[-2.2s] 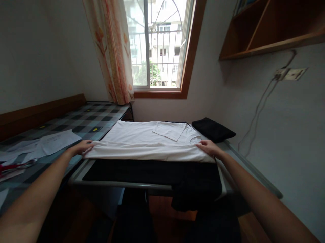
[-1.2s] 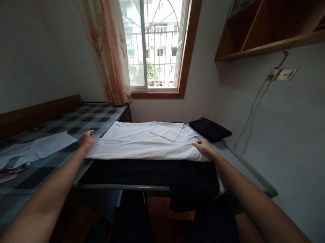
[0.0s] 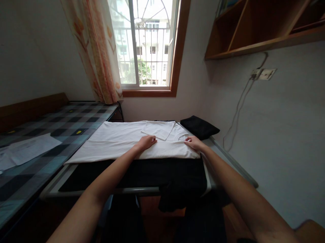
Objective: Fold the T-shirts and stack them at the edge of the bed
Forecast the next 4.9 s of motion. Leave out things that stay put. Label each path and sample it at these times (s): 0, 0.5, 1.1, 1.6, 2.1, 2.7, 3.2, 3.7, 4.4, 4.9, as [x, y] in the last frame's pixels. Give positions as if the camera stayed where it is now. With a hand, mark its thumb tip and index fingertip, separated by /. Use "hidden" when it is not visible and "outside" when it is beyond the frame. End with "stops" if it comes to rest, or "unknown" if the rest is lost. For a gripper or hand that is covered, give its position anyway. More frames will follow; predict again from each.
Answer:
left hand: [156, 141]/[154, 142] [153, 142]/[153, 142] [93, 143]/[89, 141] unknown
right hand: [183, 142]/[185, 143] [188, 148]/[192, 152] [191, 147]/[194, 150] [191, 148]/[194, 150] [184, 144]/[185, 142] [177, 144]/[178, 144] [177, 142]/[182, 144] [179, 140]/[186, 145] [164, 138]/[163, 134] [172, 141]/[172, 137]

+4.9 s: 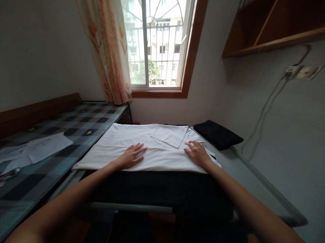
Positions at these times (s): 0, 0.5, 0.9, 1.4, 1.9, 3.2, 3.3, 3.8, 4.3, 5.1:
left hand: [143, 157]/[147, 148] [140, 155]/[142, 148] [178, 173]/[178, 169] [181, 171]/[178, 172] [160, 148]/[162, 144] [115, 126]/[118, 123] [116, 126]/[118, 124] [114, 124]/[113, 125] [107, 123]/[107, 124] [94, 135]/[95, 135]
right hand: [185, 149]/[185, 144] [207, 148]/[208, 150] [200, 139]/[202, 141] [203, 139]/[204, 140] [193, 134]/[192, 132] [184, 131]/[183, 127] [184, 131]/[183, 127] [184, 131]/[183, 127] [184, 129]/[184, 128] [193, 145]/[192, 146]

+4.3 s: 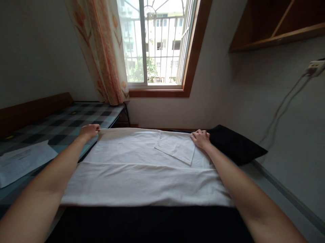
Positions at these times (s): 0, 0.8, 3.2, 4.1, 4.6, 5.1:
left hand: [99, 131]/[99, 131] [82, 147]/[84, 147] [85, 156]/[83, 151] [152, 164]/[152, 166] [131, 165]/[133, 164] [87, 163]/[88, 161]
right hand: [191, 136]/[191, 135] [208, 161]/[206, 161] [212, 156]/[211, 158] [213, 162]/[213, 162] [214, 158]/[213, 158] [205, 163]/[204, 162]

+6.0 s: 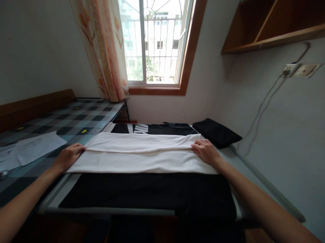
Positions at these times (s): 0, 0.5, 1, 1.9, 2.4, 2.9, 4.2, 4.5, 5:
left hand: [84, 152]/[89, 151] [85, 153]/[90, 151] [89, 151]/[91, 149] [155, 150]/[155, 152] [157, 152]/[155, 154] [162, 149]/[161, 140] [160, 147]/[161, 142] [165, 154]/[169, 152] [164, 154]/[167, 147]
right hand: [194, 148]/[192, 149] [198, 146]/[197, 148] [199, 148]/[197, 148] [201, 148]/[200, 149] [201, 149]/[199, 149] [176, 142]/[179, 135] [179, 143]/[181, 138] [177, 144]/[176, 138] [178, 144]/[179, 138]

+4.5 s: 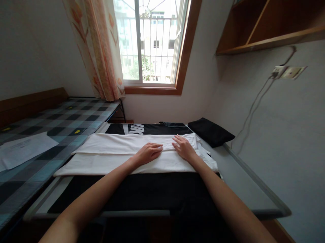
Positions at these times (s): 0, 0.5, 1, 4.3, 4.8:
white T-shirt: [142, 153] [142, 153] [142, 154] [148, 153] [151, 153]
left hand: [161, 153]/[165, 152] [159, 154]/[163, 147] [160, 154]/[162, 147] [112, 142]/[108, 139] [118, 149]/[115, 149]
right hand: [173, 143]/[171, 138] [174, 144]/[175, 138] [177, 141]/[179, 134] [179, 142]/[180, 138] unknown

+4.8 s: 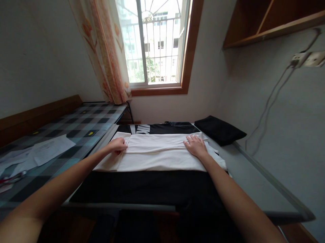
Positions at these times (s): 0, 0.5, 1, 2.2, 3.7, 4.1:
white T-shirt: [157, 153] [160, 152] [162, 152] stops
left hand: [126, 149]/[123, 149] [135, 147]/[132, 149] [138, 147]/[135, 149] [142, 146]/[139, 145] [145, 145]/[142, 147] [144, 148]/[141, 148]

